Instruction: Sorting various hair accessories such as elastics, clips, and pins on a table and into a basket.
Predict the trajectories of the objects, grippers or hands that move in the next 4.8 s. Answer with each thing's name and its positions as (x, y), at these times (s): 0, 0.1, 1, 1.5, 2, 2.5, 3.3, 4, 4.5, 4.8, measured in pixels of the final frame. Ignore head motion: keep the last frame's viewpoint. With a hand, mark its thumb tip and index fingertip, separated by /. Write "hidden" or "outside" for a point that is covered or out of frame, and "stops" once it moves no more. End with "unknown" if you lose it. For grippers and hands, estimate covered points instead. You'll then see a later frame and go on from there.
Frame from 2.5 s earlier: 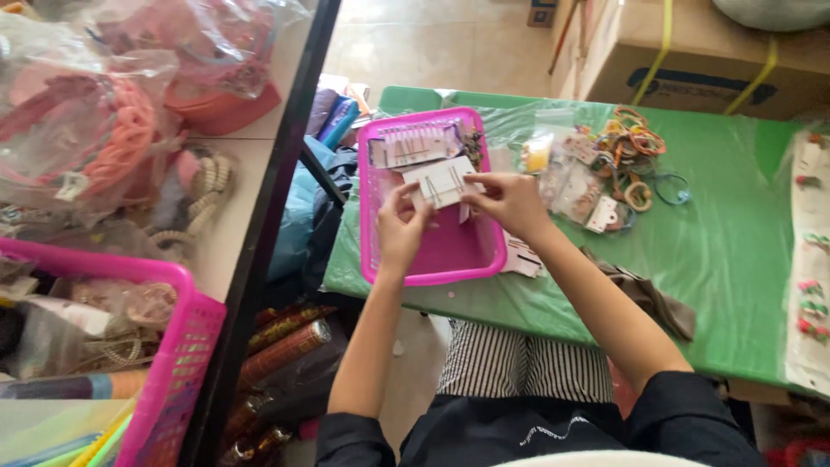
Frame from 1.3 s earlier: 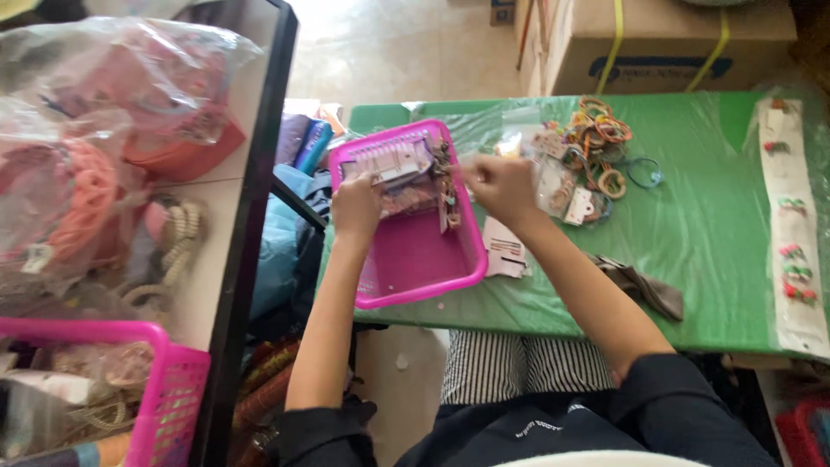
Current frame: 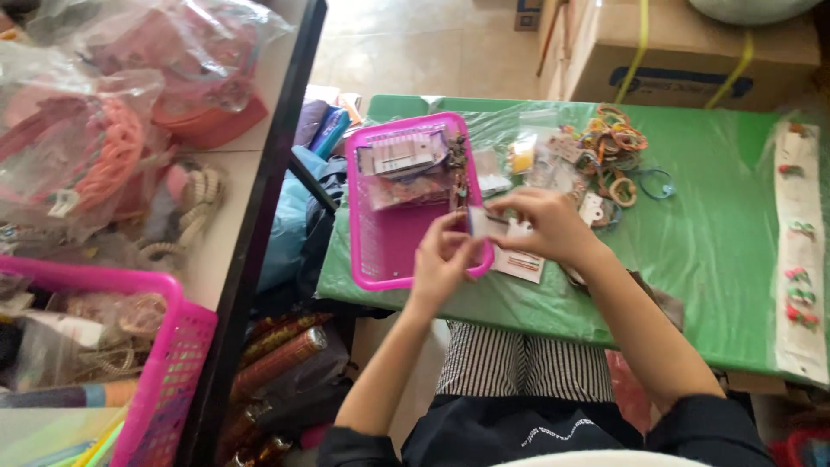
small card with black clip: (492, 224) (465, 203) (417, 156) (408, 152) (408, 152) (408, 152) hidden hidden hidden hidden
white card of brown hairpins: (520, 263) (520, 263) (520, 263) (521, 244) (538, 248) (432, 181) (416, 156) stops
clear packet of black hairpins: hidden hidden hidden hidden hidden (514, 254) (514, 254) (515, 250) (543, 243) (502, 215)
left hand: (473, 241)/(464, 214) (447, 221)/(441, 200) (402, 161)/(395, 147) (530, 301)/(528, 267) (535, 282)/(505, 246) (411, 193)/(417, 184) (407, 170)/(389, 163) (526, 305)/(500, 260) (534, 282)/(519, 255) (486, 244)/(489, 237)
right hand: (495, 240)/(489, 207) (470, 216)/(462, 182) (454, 149)/(450, 143) (521, 272)/(528, 219) (538, 279)/(549, 230) (468, 195)/(466, 183) (444, 167)/(447, 155) (518, 271)/(525, 223) (568, 242)/(565, 235) (530, 224)/(534, 201)

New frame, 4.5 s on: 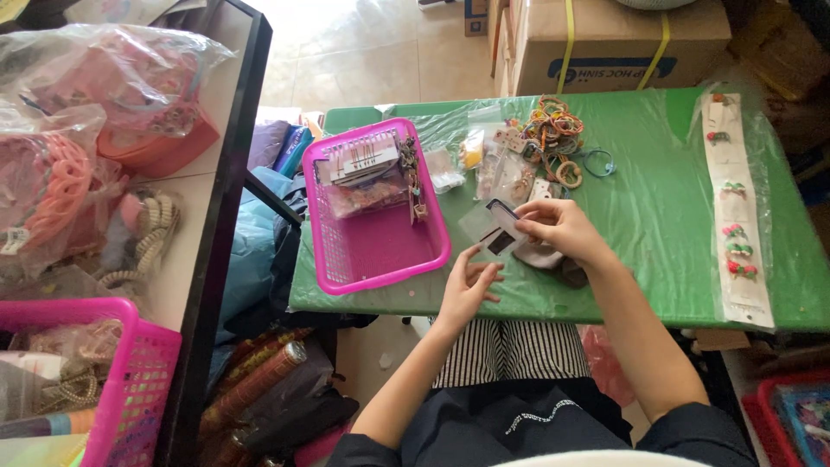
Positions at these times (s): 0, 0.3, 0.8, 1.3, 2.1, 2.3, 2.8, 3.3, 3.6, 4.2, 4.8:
clear packet of black hairpins: (494, 230) (446, 207) (358, 173) (367, 156) stops
packet of tan hair clips: (507, 176) (507, 176) (507, 176) (507, 176) (499, 171) (505, 171) (405, 215) (370, 232) (364, 229) (370, 227) (370, 227)
left hand: (493, 269)/(478, 246) (438, 238)/(441, 230) (346, 182)/(341, 174) (351, 169)/(338, 153) (506, 199)/(482, 190) (510, 200)/(501, 200) (377, 214)/(376, 208) (349, 216)/(349, 213) (358, 226)/(344, 218) (448, 201)/(451, 203) (496, 217)/(485, 202)
right hand: (519, 227)/(516, 220) (476, 213)/(479, 190) (375, 169)/(373, 169) (417, 151)/(414, 144) (518, 199)/(529, 160) (528, 203)/(535, 170) (450, 190)/(452, 190) (387, 233)/(385, 224) (384, 230)/(389, 224) (473, 173)/(484, 163) (507, 205)/(525, 181)

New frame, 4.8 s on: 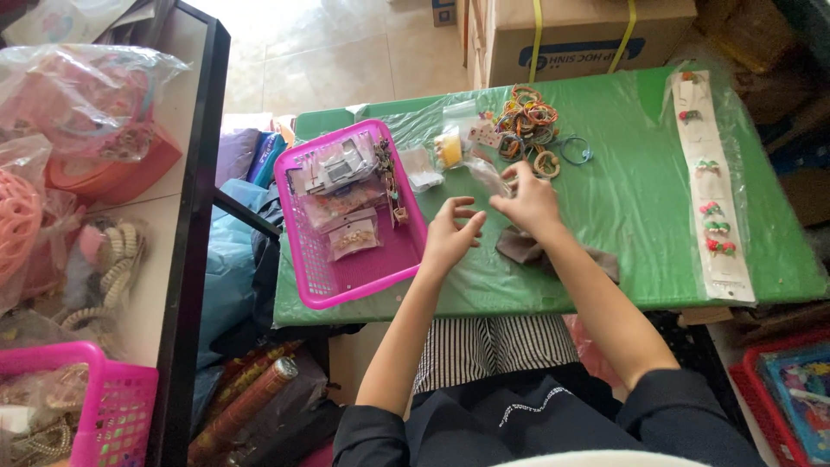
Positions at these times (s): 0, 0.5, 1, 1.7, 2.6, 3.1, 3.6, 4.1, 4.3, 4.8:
white packet of pale hair clips: (489, 178) (470, 196) (339, 223) (342, 220) (341, 217) (341, 217) (341, 217) hidden hidden hidden
clear bag of pale pink accessories: (420, 169) (420, 169) (420, 169) (420, 169) (420, 169) (422, 155) (414, 209) (337, 222) stops
left hand: (482, 215)/(471, 199) (453, 213)/(431, 182) (323, 243)/(305, 226) (350, 254)/(344, 237) (411, 226)/(401, 230) (408, 220)/(405, 217) (423, 222)/(418, 210) (339, 210)/(341, 211) (334, 217)/(302, 204) (326, 223)/(333, 214)
right hand: (493, 201)/(510, 175) (488, 228)/(491, 198) (361, 236)/(359, 211) (365, 230)/(367, 223) (461, 147)/(467, 153) (447, 161)/(441, 158) (451, 199)/(448, 197) (358, 228)/(345, 201) (360, 223)/(347, 202) (354, 226)/(348, 207)

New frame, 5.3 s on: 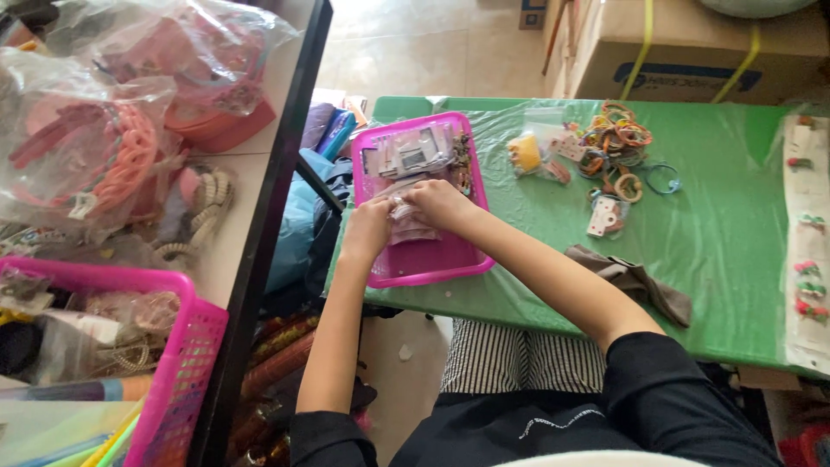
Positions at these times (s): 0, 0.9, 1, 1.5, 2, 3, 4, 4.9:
pink hair clip: (556, 170) (556, 170) (556, 170) (492, 190) hidden hidden hidden hidden
small pinkish card of clips: (569, 147) (555, 156) (554, 158) (516, 147) (446, 200) (443, 200) hidden (447, 211)
yellow claw clip: (524, 153) (524, 153) (524, 153) (524, 153) (524, 153) (522, 148) (452, 208) hidden
left hand: (388, 216)/(394, 207) (554, 239)/(553, 234) (552, 244)/(552, 240) (455, 214)/(458, 212) (435, 225)/(447, 203) (456, 215)/(433, 185) (446, 235)/(448, 207) (563, 191)/(554, 163)
right hand: (415, 210)/(409, 201) (552, 170)/(549, 141) (559, 168)/(556, 148) (504, 157)/(513, 140) (453, 187)/(452, 180) (533, 160)/(537, 162) (457, 216)/(470, 210) (538, 157)/(554, 156)

